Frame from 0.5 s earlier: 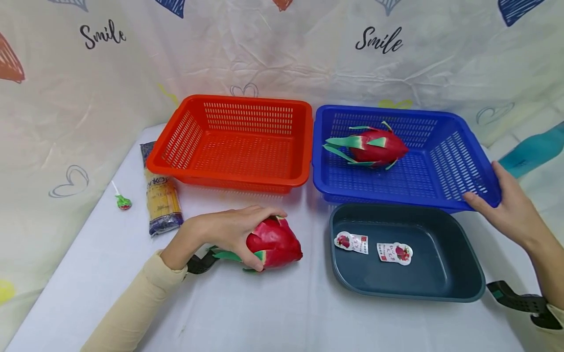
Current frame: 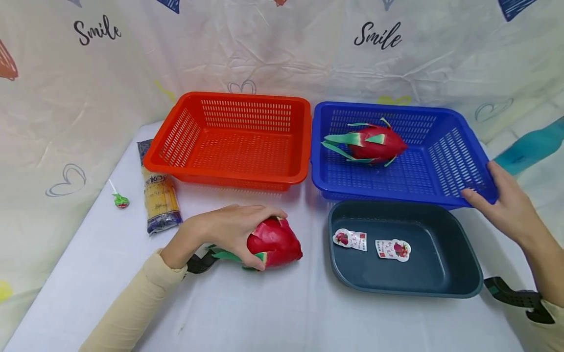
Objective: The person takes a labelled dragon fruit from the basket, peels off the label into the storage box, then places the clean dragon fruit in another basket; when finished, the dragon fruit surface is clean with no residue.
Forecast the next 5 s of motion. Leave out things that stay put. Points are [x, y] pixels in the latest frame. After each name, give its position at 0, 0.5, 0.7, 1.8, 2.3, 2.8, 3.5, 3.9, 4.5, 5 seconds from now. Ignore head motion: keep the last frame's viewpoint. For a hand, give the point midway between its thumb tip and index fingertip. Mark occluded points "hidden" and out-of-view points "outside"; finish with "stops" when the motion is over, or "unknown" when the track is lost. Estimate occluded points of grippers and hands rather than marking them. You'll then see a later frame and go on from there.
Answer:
red dragon fruit with green leaves: [267, 244] [275, 246] [277, 235] [288, 218] [325, 189] [398, 157] [419, 170] [419, 172] [416, 179] [418, 178]
left hand: [282, 247] [287, 247] [288, 237] [297, 219] [340, 190] [421, 156] [447, 170] [451, 169] [446, 177] [447, 174]

